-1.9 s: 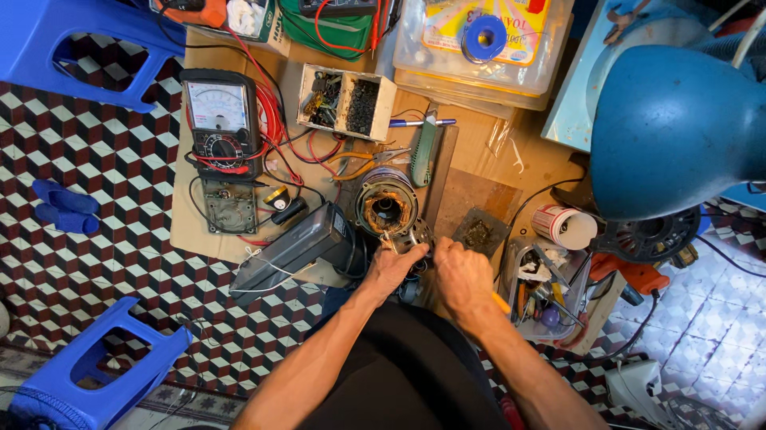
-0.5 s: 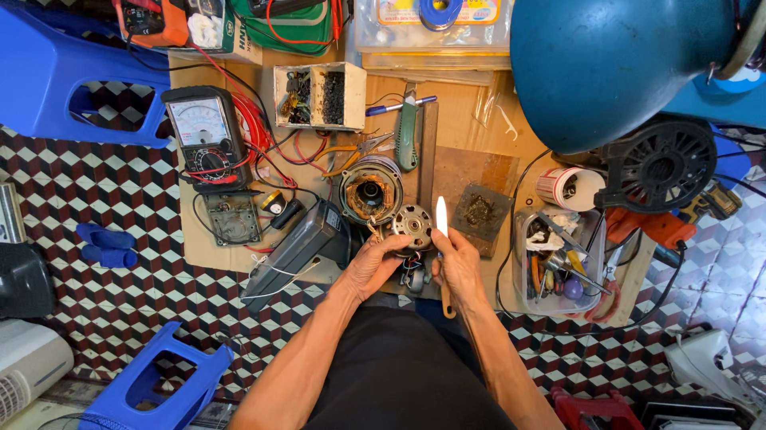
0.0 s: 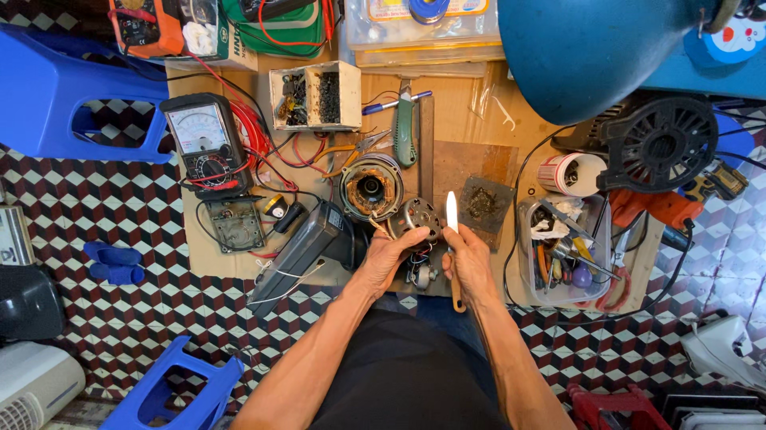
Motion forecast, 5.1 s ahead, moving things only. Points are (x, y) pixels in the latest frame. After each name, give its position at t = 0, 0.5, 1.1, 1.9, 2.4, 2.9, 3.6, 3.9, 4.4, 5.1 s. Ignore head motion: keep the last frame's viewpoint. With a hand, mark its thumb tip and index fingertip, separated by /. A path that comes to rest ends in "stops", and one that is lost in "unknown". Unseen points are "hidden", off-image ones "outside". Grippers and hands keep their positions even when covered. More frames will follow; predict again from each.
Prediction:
knife with orange handle: (455, 251) (429, 276) (429, 260) (437, 238) (440, 237) (441, 238) (450, 249) (440, 239) (445, 229) (440, 236)
round metal motor end cap: (418, 221) (413, 224) (414, 218) (416, 205) (421, 203) (416, 206) (410, 208) (408, 203) (408, 208) (408, 212)
motor stator with copper windings: (371, 188) (371, 188) (371, 188) (371, 188) (370, 194) (363, 204) stops
left hand: (421, 234)/(421, 221) (412, 226)/(410, 222) (431, 233)/(421, 222) (361, 232)/(379, 163) (384, 225)/(357, 154) (413, 240)/(402, 233) (424, 220)/(421, 221) (409, 209)/(415, 221) (402, 194)/(405, 201) (397, 201)/(397, 202)
right hand: (447, 231)/(441, 224) (427, 254)/(424, 242) (435, 221)/(423, 236) (439, 207)/(435, 215) (444, 206)/(433, 211) (440, 207)/(432, 213) (446, 221)/(436, 221) (425, 214)/(426, 213) (436, 226)/(434, 218) (450, 261)/(448, 240)

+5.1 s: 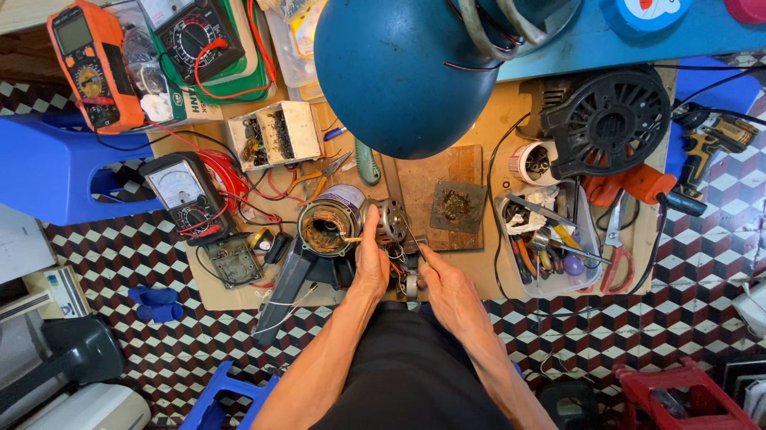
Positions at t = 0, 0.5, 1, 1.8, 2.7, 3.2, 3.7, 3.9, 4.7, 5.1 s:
left hand: (371, 213)/(378, 211) (372, 213)/(384, 209) (374, 216)/(387, 214) (370, 219)/(390, 228) (374, 220)/(390, 233) (374, 221)/(399, 238) (375, 220)/(401, 233) (376, 219)/(397, 243) stops
right hand: (425, 265)/(425, 244) (424, 263)/(423, 246) (421, 265)/(418, 249) (407, 271)/(410, 259) (420, 268)/(422, 256) (411, 271)/(415, 269) (423, 246)/(421, 246) (417, 268)/(419, 252) (422, 270)/(422, 252) (407, 266)/(414, 260)

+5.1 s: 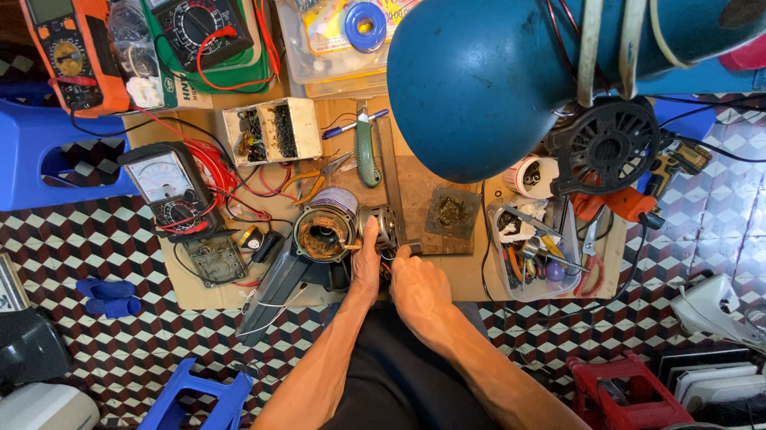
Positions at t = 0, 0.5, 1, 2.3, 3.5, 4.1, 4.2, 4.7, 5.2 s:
knife with orange handle: (397, 242) (422, 236) (407, 240) (437, 239) (421, 183) stops
round metal motor end cap: (378, 226) (380, 224) (380, 225) (381, 218) (380, 205) (396, 204) (396, 205) (413, 213) (414, 218)
left hand: (370, 225)/(386, 242) (369, 222)/(387, 237) (370, 222)/(388, 246) (364, 213)/(377, 208) (372, 227)/(385, 225) (392, 225)/(399, 214) (396, 230)/(401, 215) (383, 242)/(381, 227) (375, 231)/(370, 218)
right hand: (402, 270)/(408, 265) (432, 241)/(425, 244) (416, 261)/(419, 259) (433, 248)/(429, 237) (379, 225)/(404, 190) (408, 214)/(405, 206) (415, 215)/(412, 203) (427, 220)/(423, 206) (435, 219)/(439, 206)

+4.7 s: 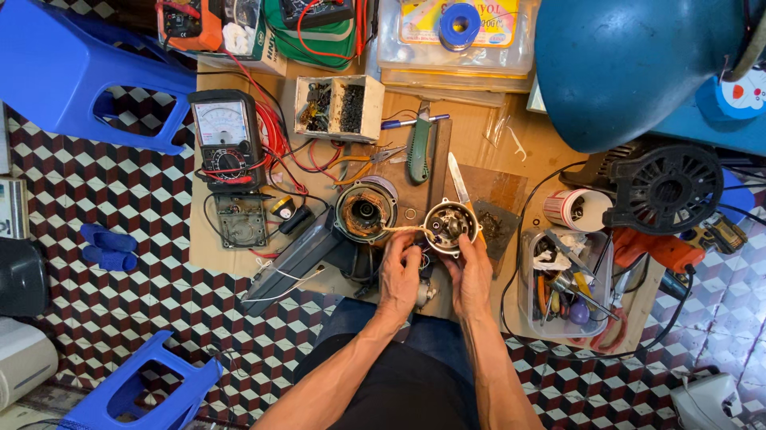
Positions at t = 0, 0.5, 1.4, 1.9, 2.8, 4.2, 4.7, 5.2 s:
left hand: (416, 248)/(415, 233) (408, 236)/(404, 223) (397, 246)/(390, 234) (400, 248)/(397, 237) (426, 252)/(412, 233) (438, 252)/(430, 230) stops
right hand: (466, 236)/(461, 222) (472, 237)/(475, 228) (444, 241)/(453, 229) (445, 241)/(455, 222) (445, 243)/(456, 238) (454, 248)/(462, 229) stops

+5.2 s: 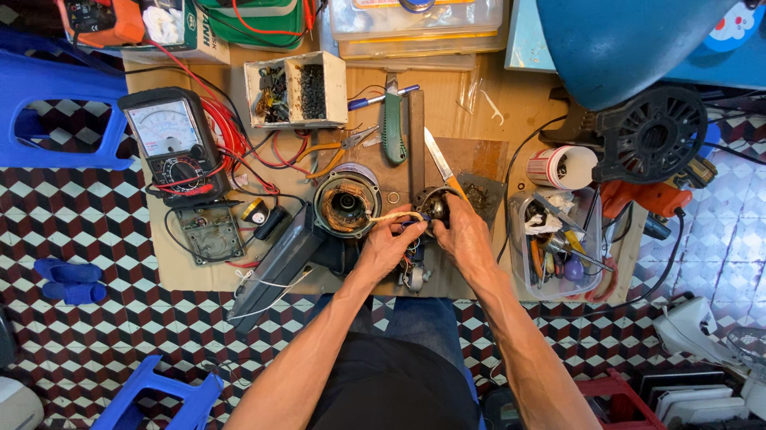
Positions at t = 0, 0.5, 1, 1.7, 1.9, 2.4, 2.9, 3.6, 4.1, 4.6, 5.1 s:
left hand: (423, 227)/(411, 206) (417, 233)/(404, 215) (429, 222)/(435, 213) (424, 226)/(431, 208) (425, 223)/(434, 203) (428, 223)/(434, 206) (429, 223)/(442, 203) (434, 243)/(444, 221) (427, 233)/(418, 221) (424, 221)/(413, 223) (418, 221)/(409, 223)
right hand: (436, 221)/(445, 195) (465, 221)/(483, 202) (440, 226)/(437, 219) (431, 228)/(430, 210) (437, 227)/(439, 204) (437, 229)/(438, 203) (436, 228)/(437, 204) (442, 227)/(442, 206) (432, 224)/(438, 203) stops

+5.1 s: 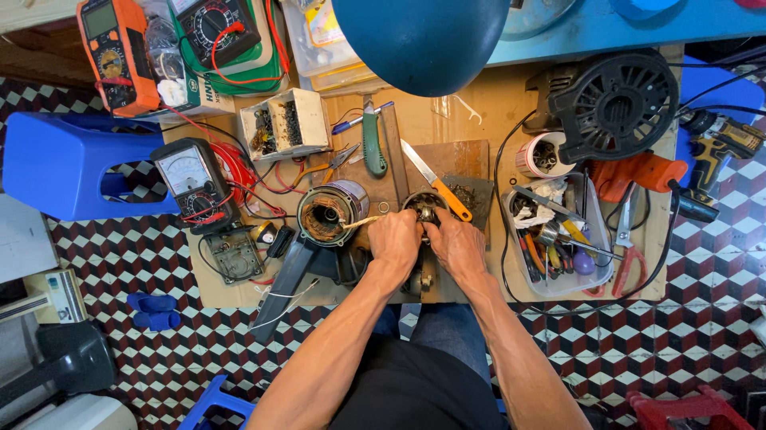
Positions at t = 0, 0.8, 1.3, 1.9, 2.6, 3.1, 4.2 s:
small metal bushing: (425, 214) (425, 215) (426, 216) (442, 216) (447, 220) (432, 216) hidden
left hand: (416, 226)/(409, 229) (416, 228)/(408, 223) (412, 223)/(419, 217) (415, 218)/(443, 207) (436, 228)/(439, 202) (432, 226)/(422, 215) (383, 205)/(379, 200)
right hand: (427, 223)/(434, 211) (428, 225)/(436, 222) (449, 222)/(443, 210) (442, 232)/(451, 209) (444, 247)/(440, 211) (480, 228)/(466, 203) (462, 217)/(457, 205)

